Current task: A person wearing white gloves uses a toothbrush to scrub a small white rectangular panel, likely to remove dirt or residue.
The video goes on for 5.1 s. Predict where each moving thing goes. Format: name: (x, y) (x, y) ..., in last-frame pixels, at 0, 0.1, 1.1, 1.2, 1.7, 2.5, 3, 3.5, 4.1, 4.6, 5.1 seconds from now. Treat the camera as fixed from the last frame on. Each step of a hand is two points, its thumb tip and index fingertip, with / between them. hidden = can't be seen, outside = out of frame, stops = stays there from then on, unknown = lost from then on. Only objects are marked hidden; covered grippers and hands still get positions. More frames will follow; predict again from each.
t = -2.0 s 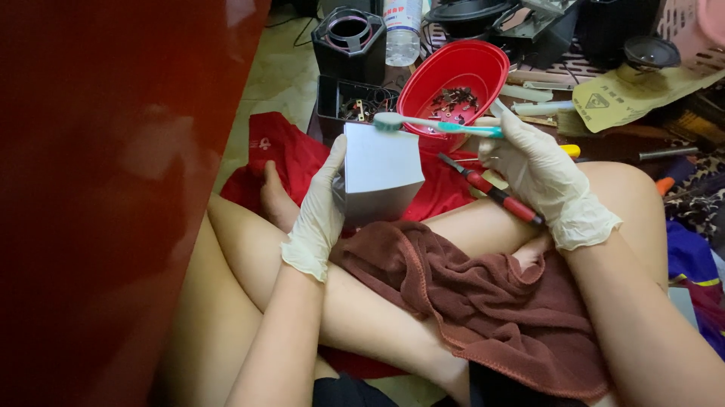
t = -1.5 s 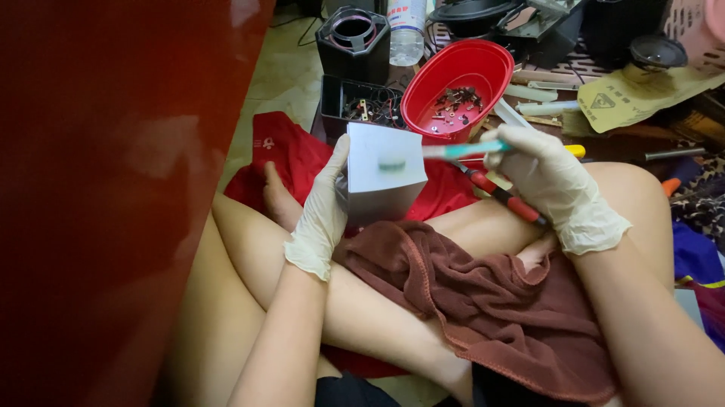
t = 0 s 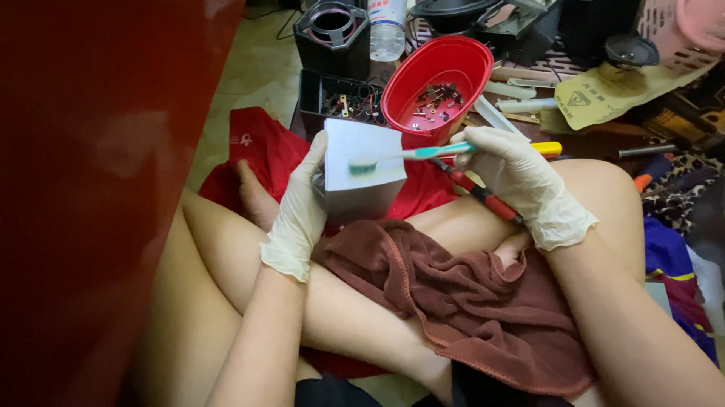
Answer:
white and teal toothbrush: (424, 154) (433, 143) (438, 151) (446, 139) (454, 144) (450, 149) (451, 145) (459, 139) (451, 151) (445, 154) (449, 144)
left hand: (320, 127)/(339, 142) (318, 125)/(335, 141) (316, 139)/(349, 134) (316, 137)/(350, 134) (312, 136)/(344, 130) (315, 139)/(348, 139) (313, 143)/(304, 135) (313, 141)/(345, 139) (313, 142)/(329, 134) (320, 141)/(342, 135) (322, 130)/(326, 140)
right hand: (468, 126)/(456, 133) (477, 123)/(466, 126) (480, 120)/(471, 130) (488, 115)/(486, 121) (492, 112)/(491, 117) (488, 117)/(489, 127) (494, 115)/(495, 123) (497, 114)/(499, 123) (494, 118)/(496, 126) (487, 120)/(487, 130) (479, 113)/(482, 126)

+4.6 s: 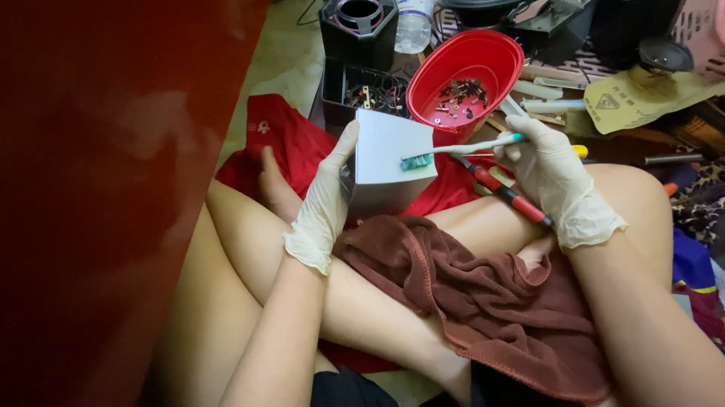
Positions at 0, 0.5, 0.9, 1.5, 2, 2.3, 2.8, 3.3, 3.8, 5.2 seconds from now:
white and teal toothbrush: (470, 148) (477, 138) (480, 132) (481, 127) (487, 132) (473, 137) (476, 136) (477, 138) (480, 144) (475, 138)
left hand: (347, 128)/(366, 124) (349, 117)/(348, 128) (350, 109)/(365, 134) (351, 110)/(363, 135) (351, 107)/(364, 129) (354, 107)/(366, 129) (350, 112)/(365, 133) stops
right hand: (517, 115)/(516, 125) (512, 107)/(513, 121) (523, 103)/(519, 120) (530, 98)/(521, 113) (531, 100)/(529, 109) (518, 101)/(511, 111) (515, 106)/(520, 110) (514, 107)/(516, 109) (512, 111)/(517, 113) (514, 102)/(518, 111)

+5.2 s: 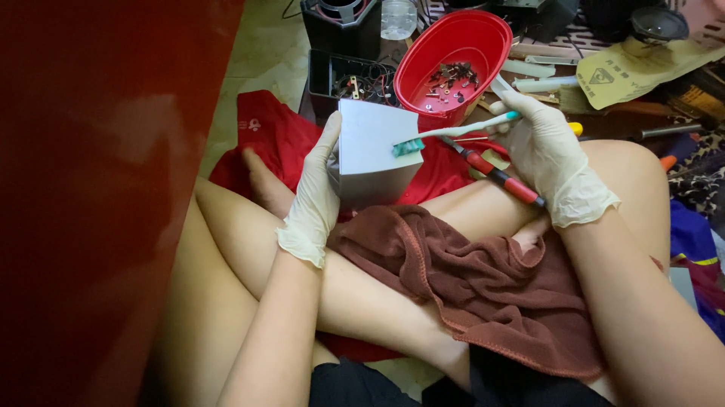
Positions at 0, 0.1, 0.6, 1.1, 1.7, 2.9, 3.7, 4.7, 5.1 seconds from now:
white and teal toothbrush: (464, 129) (457, 133) (464, 124) (466, 125) (434, 132) (468, 121) (454, 120) (469, 119) (458, 116)
left hand: (333, 109)/(353, 127) (333, 110)/(352, 128) (335, 107)/(356, 126) (332, 108)/(353, 125) (331, 107)/(350, 126) (331, 127)/(362, 127) (340, 98)/(342, 115) (338, 109)/(350, 122) (341, 97)/(344, 117)
right hand: (502, 90)/(507, 99) (495, 92)/(500, 100) (505, 87)/(503, 97) (513, 83)/(503, 99) (483, 87)/(466, 114) (516, 92)/(511, 94) (491, 80)/(480, 105) (504, 91)/(503, 100) (506, 76)/(497, 99)

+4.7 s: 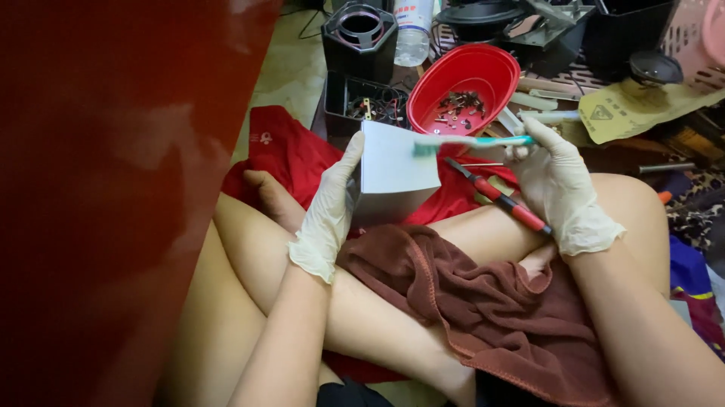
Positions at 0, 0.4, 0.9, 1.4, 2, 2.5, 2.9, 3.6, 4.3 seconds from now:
white rectangular plastic box: (395, 173) (394, 172) (394, 176) (395, 173) (397, 173) (383, 174) (376, 145) (364, 167) (376, 172)
white and teal toothbrush: (483, 141) (473, 138) (466, 147) (474, 138) (479, 141) (493, 131) (505, 110) (509, 113) (498, 117)
left hand: (364, 127)/(368, 138) (369, 117)/(363, 133) (367, 116)/(358, 136) (369, 118)/(365, 135) (373, 113)/(368, 134) (360, 119)/(365, 134) (387, 143)/(377, 140) (401, 161)/(393, 165) (443, 201)/(415, 204)
right hand: (518, 117)/(515, 125) (522, 104)/(511, 124) (515, 113)/(501, 133) (516, 101)/(499, 126) (521, 107)/(505, 119) (545, 105)/(532, 118) (568, 101)/(546, 113) (573, 103)/(550, 113) (569, 97)/(547, 110)

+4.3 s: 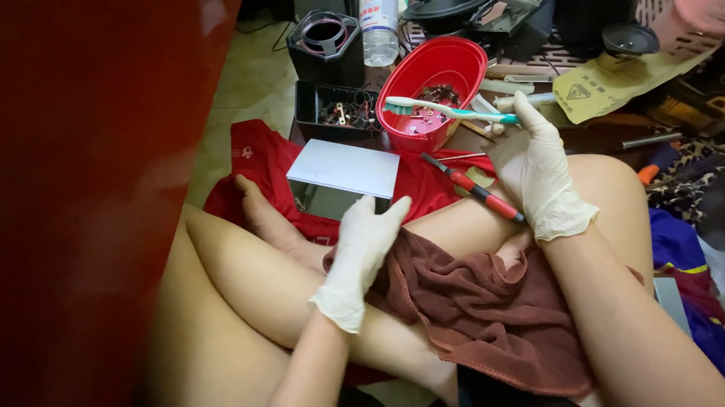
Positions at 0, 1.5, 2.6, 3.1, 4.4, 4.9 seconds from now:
white rectangular plastic box: (343, 179) (346, 175) (352, 175) stops
white and teal toothbrush: (457, 113) (384, 157) (373, 175) (376, 174) (393, 162) (383, 165)
left hand: (412, 202)/(387, 207) (292, 172)/(291, 190) (290, 165)/(301, 159) (298, 152)/(305, 149) (298, 155)/(300, 155) (290, 158)/(304, 157)
right hand: (522, 87)/(503, 102) (431, 154)/(427, 152) (419, 158)/(412, 156) (401, 149)/(405, 164) (421, 157)/(427, 154) (414, 172)/(418, 156)

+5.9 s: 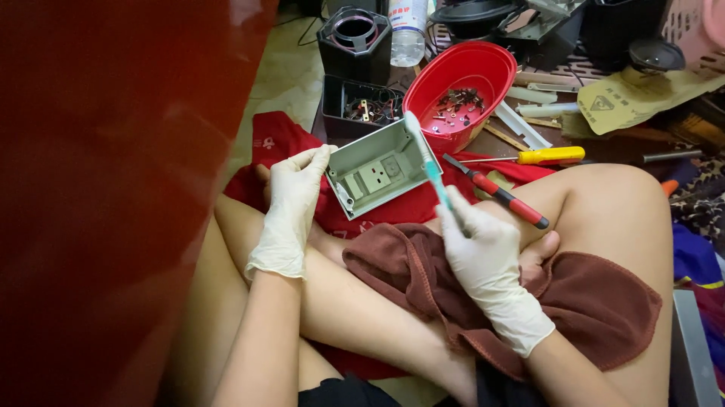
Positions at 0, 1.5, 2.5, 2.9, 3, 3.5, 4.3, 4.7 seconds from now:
white and teal toothbrush: (433, 170) (415, 170) (400, 181) (433, 162) (416, 170) (421, 165) (393, 178) (383, 186)
left hand: (335, 143)/(332, 145) (328, 147)/(330, 146) (329, 151)/(328, 145) (327, 154)/(332, 151) (328, 153)/(334, 150) (332, 149)/(331, 145) (272, 129)/(298, 133) (269, 131)/(303, 130)
right hand: (443, 211)/(447, 186) (435, 205)/(434, 185) (432, 206)/(430, 186) (441, 197)/(444, 176) (436, 201)/(436, 180) (436, 199)/(435, 178) (423, 207)/(418, 188) (415, 211)/(409, 193)

